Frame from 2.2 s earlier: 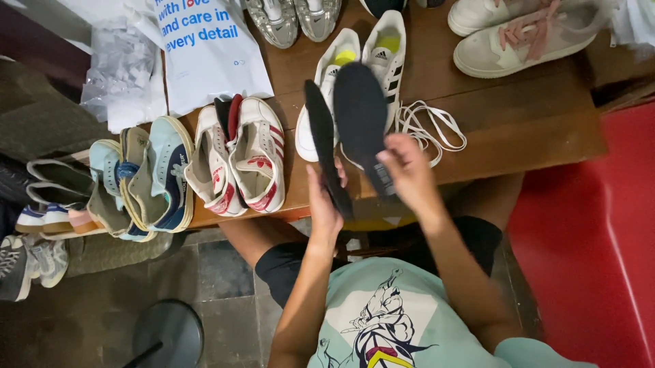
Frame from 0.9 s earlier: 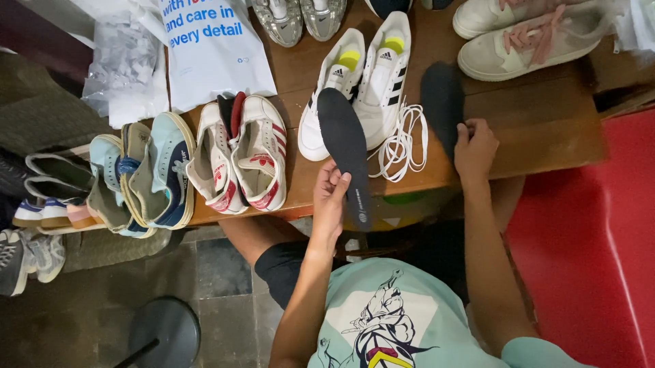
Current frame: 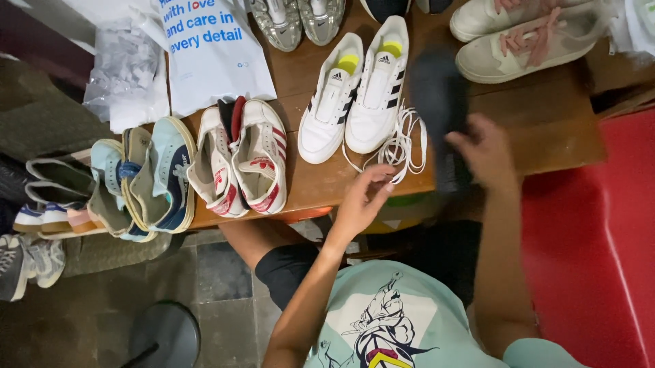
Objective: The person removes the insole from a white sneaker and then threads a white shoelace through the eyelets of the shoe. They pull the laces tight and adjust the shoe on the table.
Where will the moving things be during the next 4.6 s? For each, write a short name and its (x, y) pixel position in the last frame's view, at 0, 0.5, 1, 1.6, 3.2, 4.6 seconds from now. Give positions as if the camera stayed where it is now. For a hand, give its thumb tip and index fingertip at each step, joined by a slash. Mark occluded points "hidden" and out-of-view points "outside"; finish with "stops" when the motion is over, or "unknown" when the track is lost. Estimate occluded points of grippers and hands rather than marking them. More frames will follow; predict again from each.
white shoelace: (389, 151) (389, 151) (387, 156) (366, 170) (289, 209) (337, 138)
left hand: (392, 185)/(391, 171) (382, 193)/(388, 182) (354, 176)/(360, 168) (350, 171)/(354, 172) (28, 299)/(53, 280) (311, 60)/(310, 57)
right hand: (445, 135)/(454, 131) (453, 124)/(466, 114) (441, 131)/(445, 121) (376, 170)/(373, 168) (435, 66)/(426, 77) (444, 68)/(434, 70)

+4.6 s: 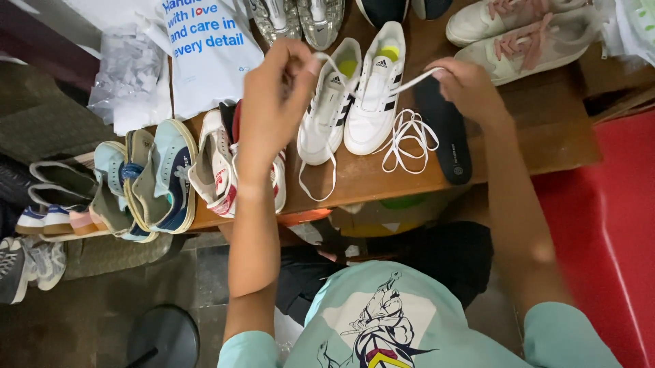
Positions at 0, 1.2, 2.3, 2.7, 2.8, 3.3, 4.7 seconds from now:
white shoelace: (336, 138) (351, 110) (353, 114) (355, 118) (356, 117) (355, 118) (455, 45)
left hand: (311, 64)/(310, 62) (346, 113)/(340, 96) (352, 112)/(351, 101) (355, 114)/(352, 102) (354, 115)/(350, 101) (353, 120)/(340, 90) (290, 116)/(295, 129)
right hand: (441, 73)/(431, 75) (358, 123)/(370, 100) (357, 116)/(353, 111) (357, 120)/(361, 113) (356, 120)/(363, 110) (352, 116)/(357, 108) outside

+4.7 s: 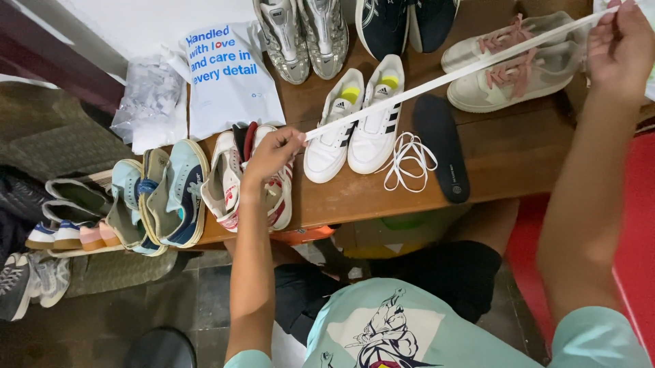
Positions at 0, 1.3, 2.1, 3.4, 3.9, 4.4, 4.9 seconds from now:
white shoelace: (450, 76) (416, 77) (355, 95) (354, 96) (351, 97) (346, 98) (365, 96)
left hand: (300, 137)/(304, 149) (237, 124)/(238, 124) (326, 51)/(334, 41) (334, 59)/(340, 47) (341, 60)/(339, 50) (336, 58)/(341, 49) (357, 138)/(363, 163)
right hand: (624, 1)/(624, 2) (587, 16)/(587, 26) (348, 70)/(350, 64) (346, 58)/(347, 57) (340, 63)/(340, 57) (338, 62)/(340, 59) (373, 22)/(376, 29)

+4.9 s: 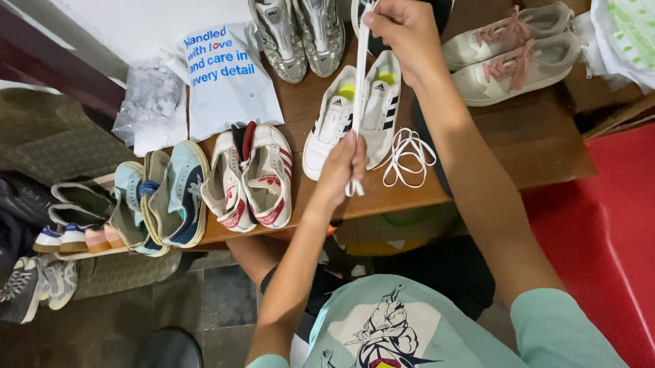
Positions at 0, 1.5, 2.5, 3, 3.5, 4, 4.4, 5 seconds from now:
white shoelace: (359, 92) (348, 144) (364, 164) (354, 154) (358, 125) (362, 138) (363, 144) (358, 144)
left hand: (353, 133)/(359, 159) (356, 155)/(363, 159) (360, 165)/(351, 175) (355, 158)/(352, 160) (358, 121)/(367, 117) (376, 135)/(377, 131) (372, 149)/(375, 145) (363, 145)/(364, 136)
right hand: (365, 18)/(368, 24) (361, 182)/(349, 167) (367, 180)/(356, 139) (360, 159)/(355, 142) (356, 130)/(350, 119) (364, 140)/(358, 129) (363, 144)/(360, 132) (400, 130)/(399, 113)

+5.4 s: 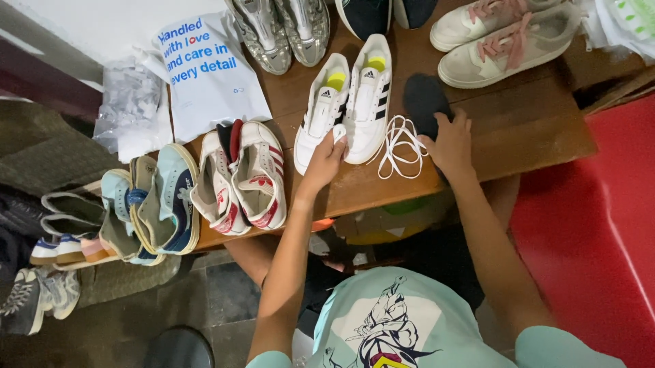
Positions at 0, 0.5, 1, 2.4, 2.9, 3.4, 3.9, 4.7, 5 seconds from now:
black insole: (428, 110) (428, 110) (428, 110) (438, 121) (445, 102) (327, 65) (320, 85) (317, 81) (319, 72)
white shoelace: (339, 133) (333, 134) (318, 144) (336, 81) (304, 103) (305, 102) stops
white sneaker with black stripes: (322, 110) (322, 110) (322, 110) (325, 120) (325, 119) (322, 128) stops
left hand: (341, 135)/(348, 144) (337, 136)/(342, 148) (322, 141)/(329, 142) (337, 88)/(330, 79) (307, 104)/(304, 105) (306, 102)/(304, 109) stops
right hand: (421, 137)/(436, 115) (425, 136)/(438, 116) (427, 136)/(436, 120) (424, 137)/(441, 118) (440, 123)/(464, 98) (339, 35)/(322, 45) (314, 69)/(308, 81) (325, 76)/(309, 72) (325, 57)/(328, 67)

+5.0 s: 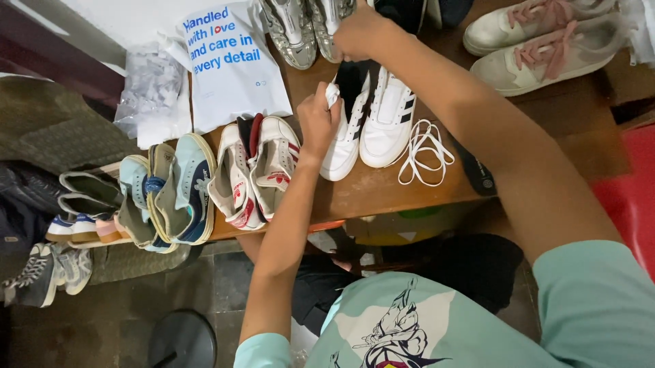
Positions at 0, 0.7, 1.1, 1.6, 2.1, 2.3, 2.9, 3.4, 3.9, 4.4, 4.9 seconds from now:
black insole: (353, 70) (358, 49) (367, 62) (355, 62) (355, 58) (349, 56) (368, 38) (366, 62) (358, 64) (361, 57) (359, 57)
white shoelace: (332, 94) (329, 96) (333, 92) (334, 89) (332, 90) (331, 89) (333, 91) (335, 90) (339, 84) (349, 66) (310, 73)
left hand: (335, 94)/(331, 101) (335, 94)/(329, 98) (334, 95)/(331, 99) (334, 91)/(331, 96) (334, 90)/(331, 96) (334, 90)/(330, 96) (335, 89)/(333, 94) (335, 89)/(332, 97) (339, 86)/(337, 92) (347, 73)/(345, 73) (318, 73)/(320, 87)
right hand: (355, 52)/(357, 63) (371, 32)/(366, 30) (381, 83)/(353, 36) (364, 86)/(354, 42) (372, 67)/(345, 48) (366, 48)/(348, 45) (356, 103)/(351, 94) (361, 37)/(365, 15) (357, 57)/(347, 32) (363, 100)/(356, 86) (348, 96)/(342, 89)

